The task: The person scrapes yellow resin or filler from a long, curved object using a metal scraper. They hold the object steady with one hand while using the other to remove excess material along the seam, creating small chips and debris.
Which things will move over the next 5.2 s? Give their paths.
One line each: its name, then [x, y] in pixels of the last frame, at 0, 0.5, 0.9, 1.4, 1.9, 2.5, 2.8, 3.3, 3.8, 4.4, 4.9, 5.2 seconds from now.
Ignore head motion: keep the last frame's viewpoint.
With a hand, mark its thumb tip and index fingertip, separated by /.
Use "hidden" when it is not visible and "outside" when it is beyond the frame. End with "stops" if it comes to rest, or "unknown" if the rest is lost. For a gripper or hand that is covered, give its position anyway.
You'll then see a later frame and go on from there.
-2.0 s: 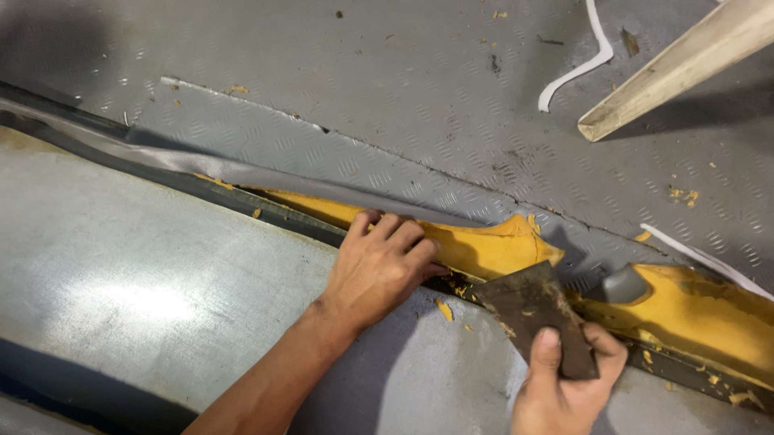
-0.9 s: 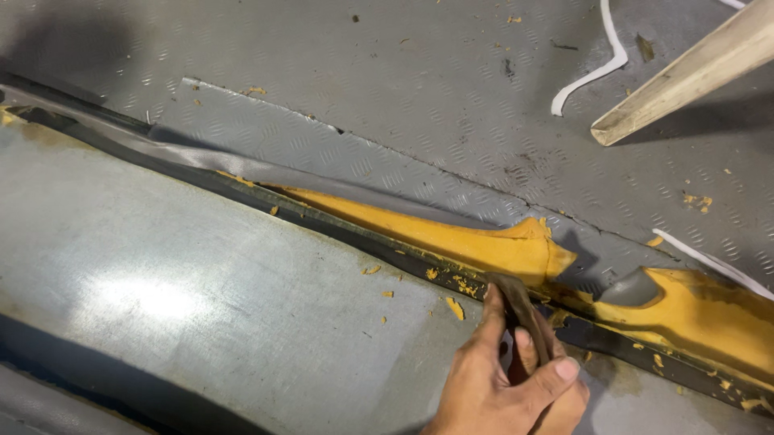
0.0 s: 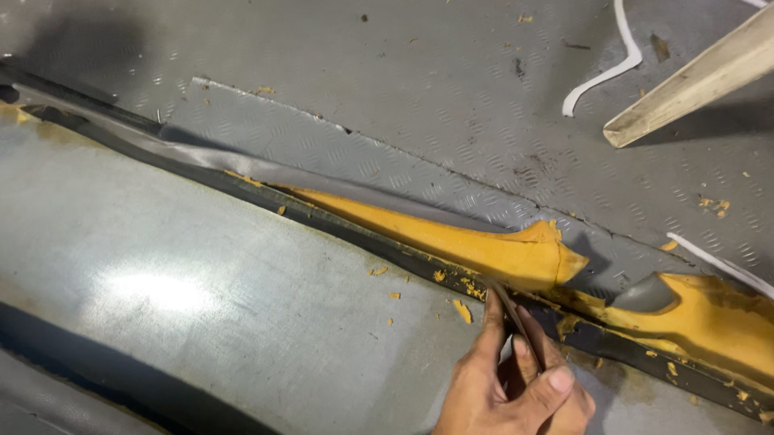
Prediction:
flat dark metal scraper: [518, 326] [507, 330] [517, 332] [508, 337] [502, 323] [491, 327] [491, 332] [492, 317] [495, 330] [489, 326] [480, 318] [486, 319]
left hand: [554, 366]/[490, 290] [539, 356]/[483, 294] [542, 365]/[496, 291] [537, 349]/[487, 288] [527, 343]/[486, 287] [520, 340]/[482, 283] [521, 343]/[485, 286] [520, 349]/[488, 288] [520, 352]/[481, 287] [523, 350]/[488, 288] [504, 342]/[485, 287] [509, 349]/[481, 288]
right hand: [513, 330]/[514, 305] [511, 336]/[516, 310] [517, 328]/[520, 303] [507, 323]/[511, 297] [504, 325]/[513, 300] [493, 326]/[496, 294] [493, 326]/[495, 294] [492, 329]/[497, 301] [491, 324]/[499, 296] [490, 320]/[496, 292] [485, 332]/[489, 300] [487, 330]/[494, 300]

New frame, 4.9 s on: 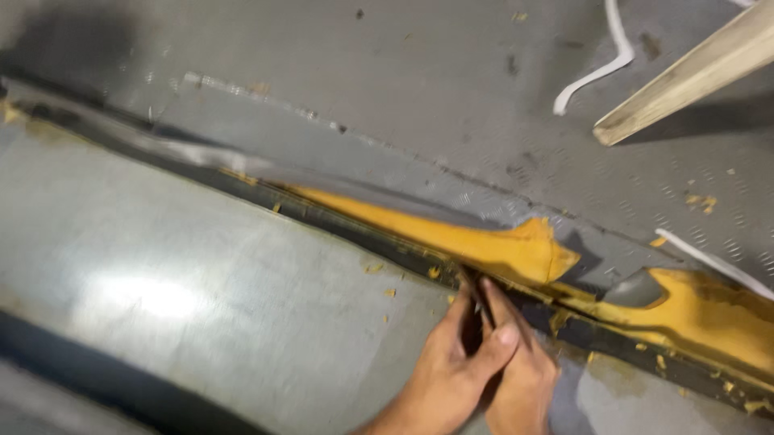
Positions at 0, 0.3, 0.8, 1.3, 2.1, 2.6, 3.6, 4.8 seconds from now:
left hand: [509, 333]/[488, 278] [513, 339]/[485, 279] [522, 336]/[482, 275] [520, 340]/[495, 277] [509, 324]/[474, 272] [523, 337]/[483, 278] [512, 335]/[467, 279] [514, 335]/[461, 274]
right hand: [488, 323]/[493, 291] [491, 320]/[498, 291] [492, 314]/[499, 280] [494, 311]/[501, 285] [484, 314]/[490, 280] [496, 316]/[500, 286] [490, 314]/[500, 285] [487, 301]/[483, 268]

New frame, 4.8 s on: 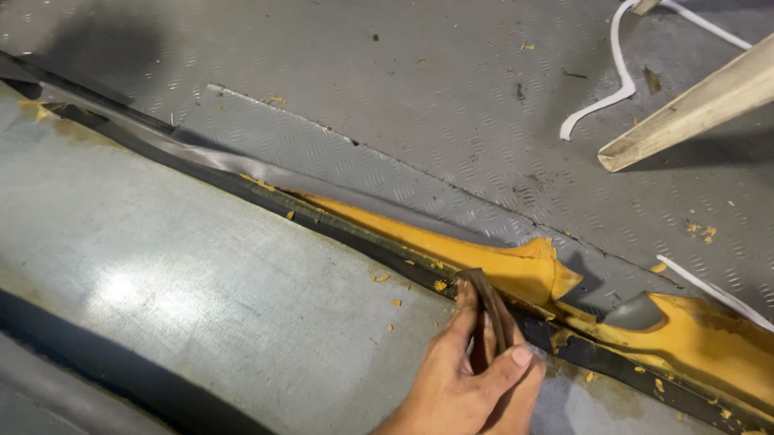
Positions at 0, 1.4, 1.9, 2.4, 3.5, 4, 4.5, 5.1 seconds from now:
flat dark metal scraper: [493, 314] [458, 307] [457, 296] [454, 289] [443, 290] [432, 294] [434, 288] [436, 303]
left hand: [518, 349]/[468, 288] [486, 339]/[440, 276] [480, 332]/[433, 271] [475, 324]/[437, 268] [464, 314]/[432, 265] [451, 313]/[424, 265] [454, 309]/[423, 264] [462, 305]/[427, 251]
right hand: [492, 315]/[489, 283] [456, 317]/[458, 282] [450, 307]/[455, 269] [446, 302]/[457, 271] [443, 297]/[449, 259] [434, 296]/[438, 257] [433, 298]/[440, 262] [435, 292]/[439, 253]

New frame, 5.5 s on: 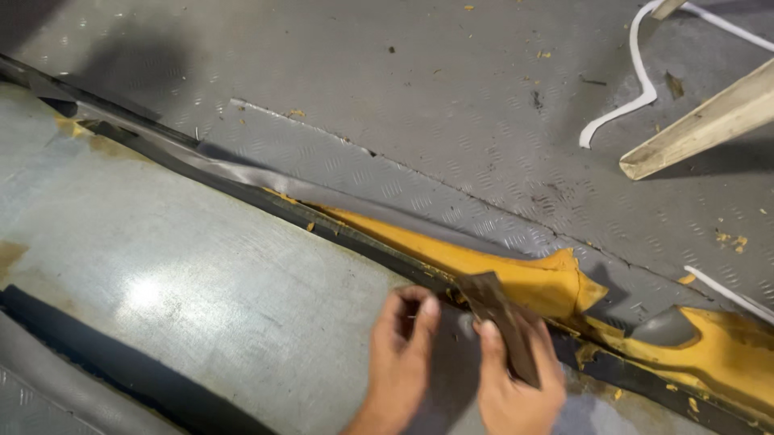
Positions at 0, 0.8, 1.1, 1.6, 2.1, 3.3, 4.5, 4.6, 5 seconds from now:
flat dark metal scraper: [503, 327] [549, 358] [552, 359] [590, 355] [607, 368] [678, 367] [648, 372] [651, 362] [625, 351]
left hand: [433, 300]/[434, 295] [426, 270]/[430, 274] [415, 271]/[428, 279] [412, 268]/[427, 284] [479, 314]/[495, 295] [535, 325]/[535, 314] [532, 320]/[545, 311] [525, 317]/[541, 312] [518, 316]/[530, 317]
right hand: [490, 324]/[499, 305] [537, 364]/[545, 340] [542, 364]/[553, 340] [577, 361]/[586, 337] [591, 374]/[597, 353] [662, 374]/[669, 353] [703, 402]/[615, 357] [671, 417]/[603, 360] [672, 397]/[607, 339]

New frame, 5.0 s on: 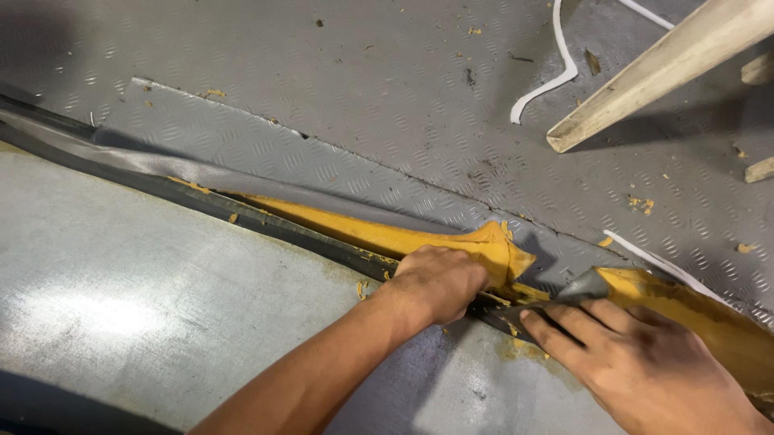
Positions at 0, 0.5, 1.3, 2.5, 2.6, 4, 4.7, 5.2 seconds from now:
flat dark metal scraper: [550, 323] [542, 316] [543, 317] [534, 319] [538, 317] [585, 310] [548, 341] [522, 338]
left hand: [456, 295]/[468, 296] [456, 295]/[469, 293] [461, 293]/[468, 293] [456, 290]/[465, 287] [456, 289]/[462, 287] [500, 301]/[466, 285] [424, 281]/[412, 258] [433, 286]/[404, 264]
right hand: [587, 362]/[535, 313] [577, 354]/[536, 312] [582, 357]/[533, 310] [553, 351]/[529, 314] [558, 353]/[531, 313] [585, 326]/[605, 293] [543, 344]/[563, 319] [521, 343]/[543, 322]

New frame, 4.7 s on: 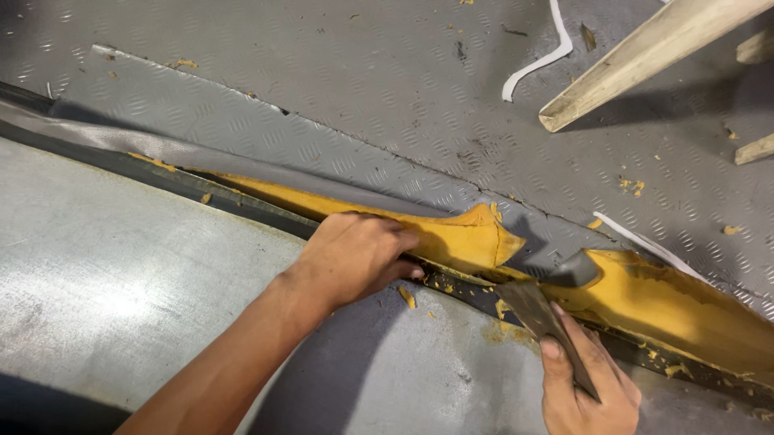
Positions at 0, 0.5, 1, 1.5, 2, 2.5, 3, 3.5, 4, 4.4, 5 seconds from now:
flat dark metal scraper: [548, 334] [520, 331] [533, 326] [534, 325] [544, 326] [533, 320] [541, 320] [541, 322] [523, 324] [534, 315] [575, 316]
left hand: [419, 274]/[406, 250] [429, 279]/[397, 256] [431, 272]/[409, 251] [433, 270]/[400, 255] [436, 271]/[400, 254] [434, 273]/[406, 255] [431, 275]/[398, 262] [431, 276]/[397, 262] [433, 274]/[399, 259] [429, 276]/[397, 260] [480, 301]/[493, 291]
right hand: [542, 336]/[562, 310] [520, 336]/[542, 313] [531, 331]/[553, 308] [535, 321]/[554, 299] [547, 329]/[567, 307] [538, 325]/[554, 303] [540, 323]/[554, 295] [537, 322]/[553, 296] [524, 326]/[538, 298] [528, 318]/[540, 293] [575, 326]/[598, 301]

